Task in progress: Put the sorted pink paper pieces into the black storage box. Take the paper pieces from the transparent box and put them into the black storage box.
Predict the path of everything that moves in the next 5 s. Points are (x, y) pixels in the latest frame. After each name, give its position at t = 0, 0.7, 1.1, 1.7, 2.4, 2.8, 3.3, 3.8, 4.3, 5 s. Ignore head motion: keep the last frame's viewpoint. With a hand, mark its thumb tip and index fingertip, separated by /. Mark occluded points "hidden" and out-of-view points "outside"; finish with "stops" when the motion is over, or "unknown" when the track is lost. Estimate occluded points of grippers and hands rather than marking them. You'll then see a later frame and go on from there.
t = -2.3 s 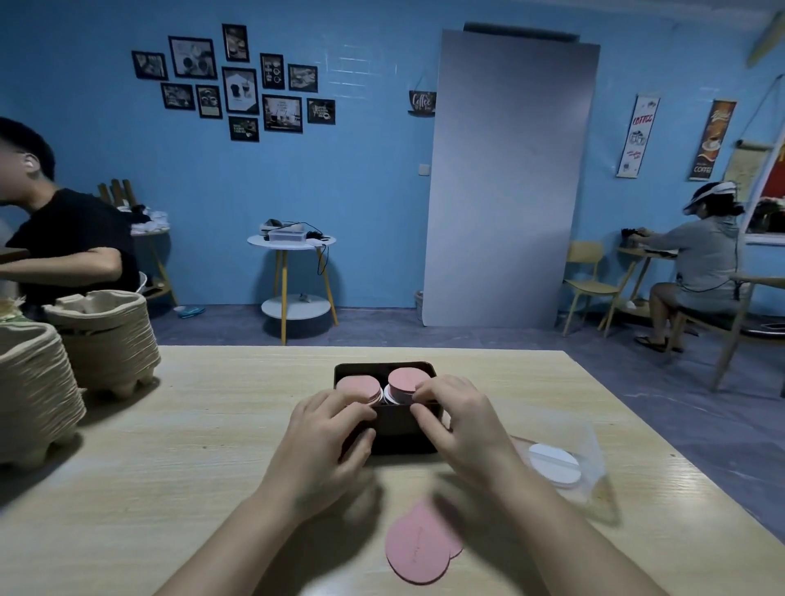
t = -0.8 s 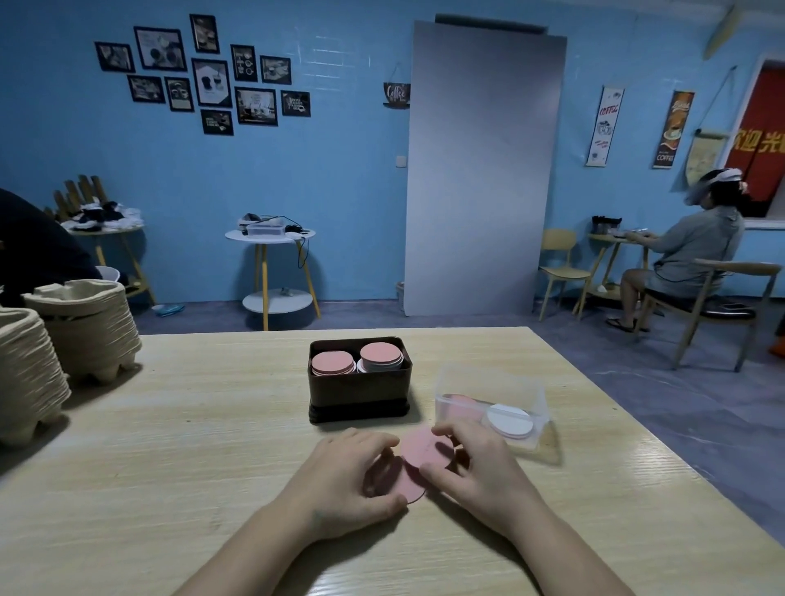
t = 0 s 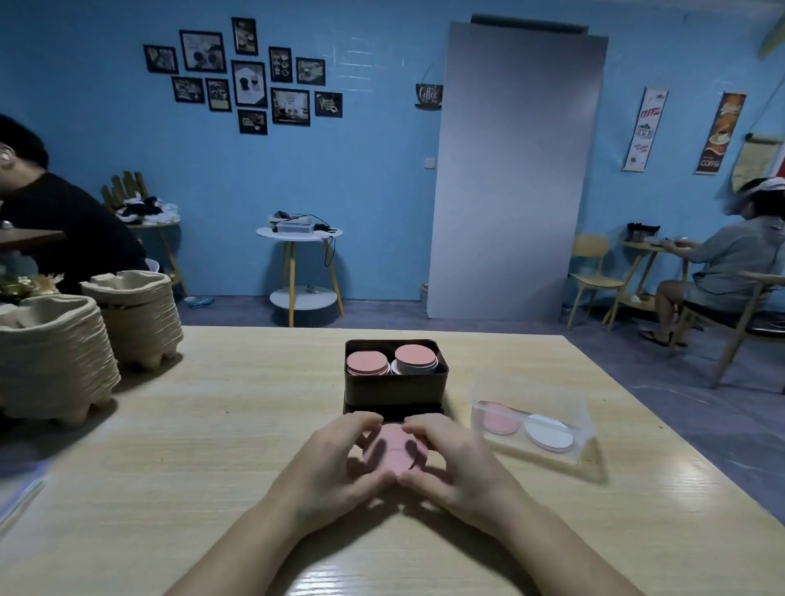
small stack of pink paper discs: (394, 450) (398, 454) (400, 458) (393, 356) (366, 359) stops
pink paper disc with white underlayer: (498, 418) (498, 418) (498, 418) (498, 418) (498, 418) (498, 418) (498, 418) (498, 418) (500, 419) (511, 398)
left hand: (393, 473)/(386, 421) (374, 478)/(384, 459) (376, 476)/(385, 456) (353, 400)/(359, 375) (352, 402)/(359, 374) (415, 405)/(420, 391) (488, 430)/(495, 402) (485, 431)/(494, 404) (484, 429)/(496, 403) (488, 425)/(495, 406)
right hand: (398, 473)/(400, 428) (398, 477)/(402, 441) (396, 485)/(407, 464) (386, 367)/(396, 354) (367, 354)/(379, 352) (480, 356)/(481, 358) (512, 412)/(507, 393) (512, 437)/(493, 404) (508, 435)/(486, 404) (514, 412)/(507, 384)

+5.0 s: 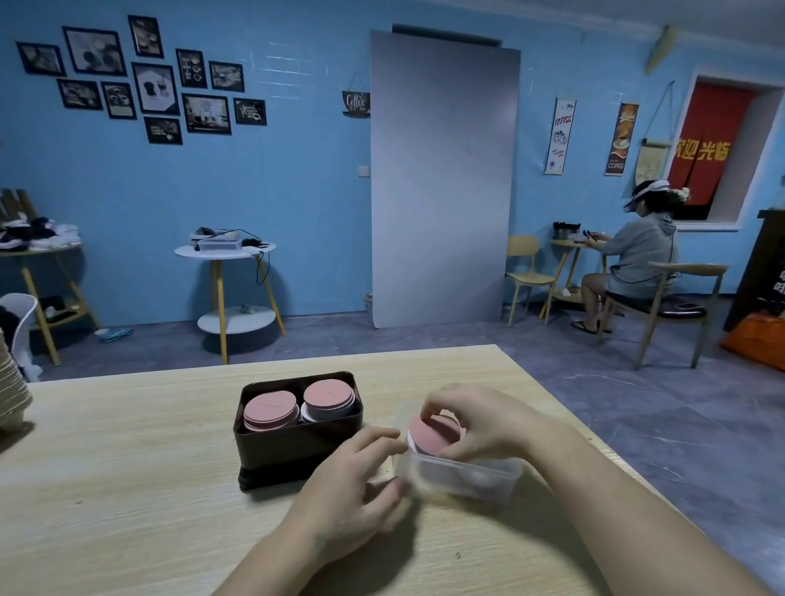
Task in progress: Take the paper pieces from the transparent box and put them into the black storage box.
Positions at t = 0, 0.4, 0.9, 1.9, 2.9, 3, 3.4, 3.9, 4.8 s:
pink paper disc with white underlayer: (434, 434) (427, 408) (340, 389) (329, 391) stops
white paper disc: (477, 466) (477, 466) (477, 466) (477, 466) (477, 466) (477, 466) (477, 466) (478, 463) (470, 445)
left hand: (404, 479)/(412, 451) (398, 473)/(405, 447) (271, 433)/(281, 423) (299, 434)/(311, 423) (464, 449)/(478, 435) (461, 449)/(481, 441) (457, 449)/(472, 458) (473, 462)/(475, 458) (456, 457)/(465, 437)
right hand: (436, 453)/(428, 419) (431, 432)/(422, 399) (336, 407)/(350, 390) (386, 401)/(386, 406) (508, 437)/(499, 435) stops

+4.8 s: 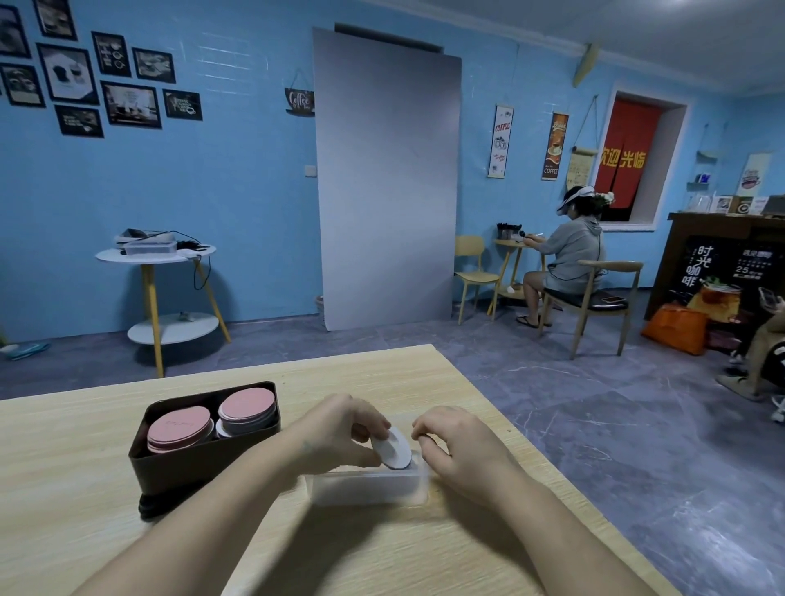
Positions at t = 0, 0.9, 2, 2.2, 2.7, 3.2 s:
white paper disc: (391, 447) (264, 443) (163, 418) (164, 419) (160, 424) (148, 428)
left hand: (376, 461)/(385, 440) (244, 465)/(250, 448) (114, 480)/(130, 449) (115, 477)/(129, 452) (116, 471)/(127, 452) (116, 471)/(126, 447)
right hand: (424, 437)/(415, 438) (260, 478)/(275, 441) (155, 436)/(181, 423) (153, 437)/(180, 424) (145, 434)/(177, 420) (154, 426)/(170, 415)

